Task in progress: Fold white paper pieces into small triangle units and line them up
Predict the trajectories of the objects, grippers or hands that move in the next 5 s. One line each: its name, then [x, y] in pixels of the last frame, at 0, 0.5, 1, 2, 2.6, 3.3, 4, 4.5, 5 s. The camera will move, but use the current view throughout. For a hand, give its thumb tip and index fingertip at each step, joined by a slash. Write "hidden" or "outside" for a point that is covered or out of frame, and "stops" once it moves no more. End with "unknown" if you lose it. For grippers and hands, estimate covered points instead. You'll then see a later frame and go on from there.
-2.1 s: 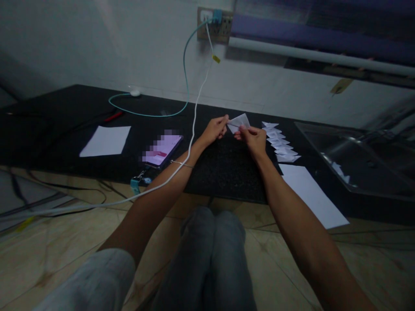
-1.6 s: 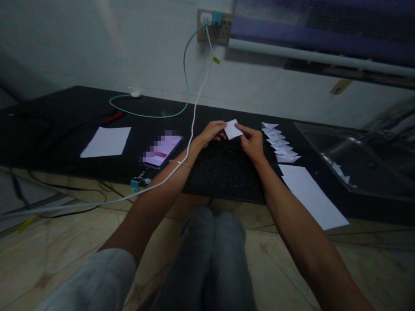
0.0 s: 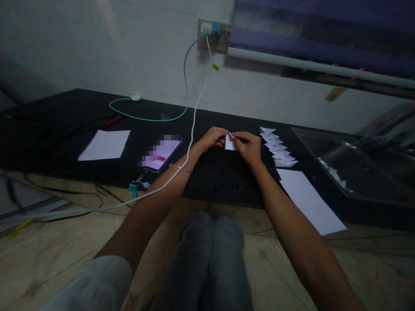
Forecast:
left hand: [228, 134]/[229, 138] [227, 135]/[226, 139] [229, 132]/[226, 140] [234, 131]/[230, 140] [237, 134]/[231, 146] [237, 134]/[228, 148] [233, 130]/[226, 144] [233, 130]/[233, 142] [231, 123]/[231, 136]
right hand: [234, 138]/[231, 136] [229, 142]/[224, 139] [228, 144]/[225, 141] [231, 140]/[234, 139] [231, 142]/[233, 142] [231, 141]/[231, 141] [229, 140]/[230, 139] [225, 142]/[232, 138] [233, 138]/[238, 135]

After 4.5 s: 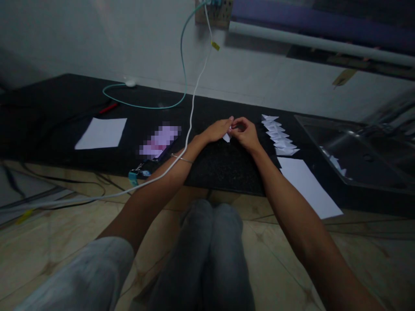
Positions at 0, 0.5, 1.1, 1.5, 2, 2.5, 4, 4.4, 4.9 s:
small folded white paper: [228, 135] [232, 125] [231, 129] [230, 119] [232, 128] [229, 122] [230, 121] [229, 118] [227, 116]
left hand: [234, 117]/[234, 130] [232, 109]/[232, 124] [237, 123]/[232, 134] [233, 116]/[228, 125] [234, 131]/[229, 137] [230, 128]/[229, 133] [231, 126]/[230, 132] [232, 120]/[233, 128] [231, 113]/[227, 125]
right hand: [226, 130]/[232, 126] [234, 125]/[239, 122] [237, 125]/[238, 122] [237, 121]/[240, 118] [234, 124]/[235, 120] [230, 126]/[231, 121] [234, 126]/[233, 122] [234, 129]/[230, 120] [228, 126]/[226, 117]

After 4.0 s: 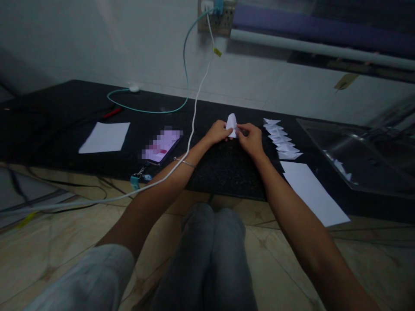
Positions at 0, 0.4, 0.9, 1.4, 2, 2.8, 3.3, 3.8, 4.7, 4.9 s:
small folded white paper: [231, 125] [230, 123] [228, 120] [237, 123] [230, 124] [231, 116] [237, 117] [241, 120] [237, 120] [233, 122]
left hand: [233, 130]/[232, 136] [233, 125]/[235, 132] [232, 118]/[229, 129] [237, 122]/[231, 131] [234, 111]/[229, 124] [226, 104]/[228, 114] [229, 110]/[229, 115] [232, 111]/[232, 119] [238, 125]/[238, 126] [238, 122]/[235, 128]
right hand: [236, 130]/[235, 126] [236, 133]/[231, 124] [229, 131]/[228, 121] [235, 124]/[235, 131] [228, 133]/[227, 137] [237, 125]/[239, 124] [242, 120]/[243, 123] [244, 117]/[242, 122] [243, 121]/[241, 124] [240, 122]/[237, 125]

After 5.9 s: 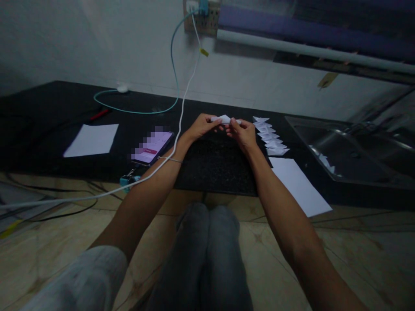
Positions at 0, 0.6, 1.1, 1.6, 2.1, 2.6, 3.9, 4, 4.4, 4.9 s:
small folded white paper: [224, 120] [227, 118] [225, 117] [225, 116] [224, 115] [222, 118] [224, 119] [224, 118] [224, 117] [216, 112]
left hand: [224, 120]/[225, 125] [225, 117]/[225, 111] [230, 120]/[225, 130] [219, 104]/[225, 126] [216, 105]/[222, 120] [223, 115]/[219, 120] [216, 116]/[220, 117] [216, 115]/[221, 117] [227, 128]/[226, 129] [222, 119]/[216, 125]
right hand: [231, 118]/[228, 124] [232, 117]/[236, 116] [230, 118]/[233, 120] [229, 118]/[231, 121] [229, 119]/[230, 122] [226, 124]/[227, 124] [225, 131]/[230, 126] [226, 130]/[232, 124] [223, 128]/[232, 127] [230, 122]/[230, 124]

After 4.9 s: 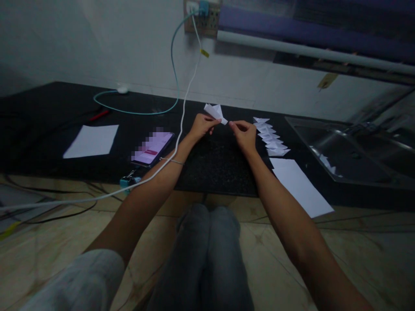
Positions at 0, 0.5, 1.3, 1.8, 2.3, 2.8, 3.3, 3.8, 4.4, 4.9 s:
small folded white paper: [216, 113] [221, 115] [222, 118] [222, 124] [224, 131] [223, 137] [225, 128] [225, 131] [228, 133] [221, 129]
left hand: [222, 120]/[217, 125] [226, 124]/[220, 130] [222, 113]/[219, 122] [227, 120]/[227, 127] [226, 128]/[226, 134] [228, 128]/[229, 138] [225, 123]/[222, 133] [228, 125]/[227, 133] [228, 133]/[226, 135] [223, 130]/[223, 131]
right hand: [230, 122]/[230, 125] [225, 124]/[225, 127] [220, 131]/[220, 135] [229, 126]/[228, 129] [229, 122]/[231, 126] [227, 129]/[230, 131] [234, 119]/[235, 119] [227, 124]/[227, 126] [230, 122]/[231, 127] [220, 129]/[227, 121]

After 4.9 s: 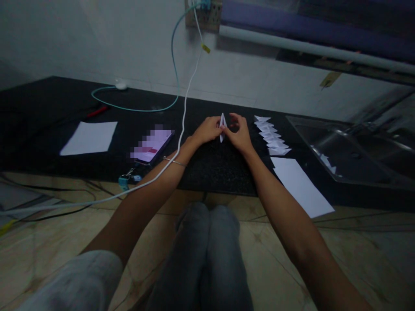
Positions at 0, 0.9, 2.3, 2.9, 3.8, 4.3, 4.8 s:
small folded white paper: [222, 127] [225, 124] [222, 122] [227, 122] [225, 126] [225, 131] [226, 119]
right hand: [221, 127]/[228, 119] [233, 118]/[232, 114] [225, 126]/[225, 127] [227, 128]/[228, 128] [223, 127]/[228, 133] [229, 120]/[228, 131] [233, 118]/[231, 112]

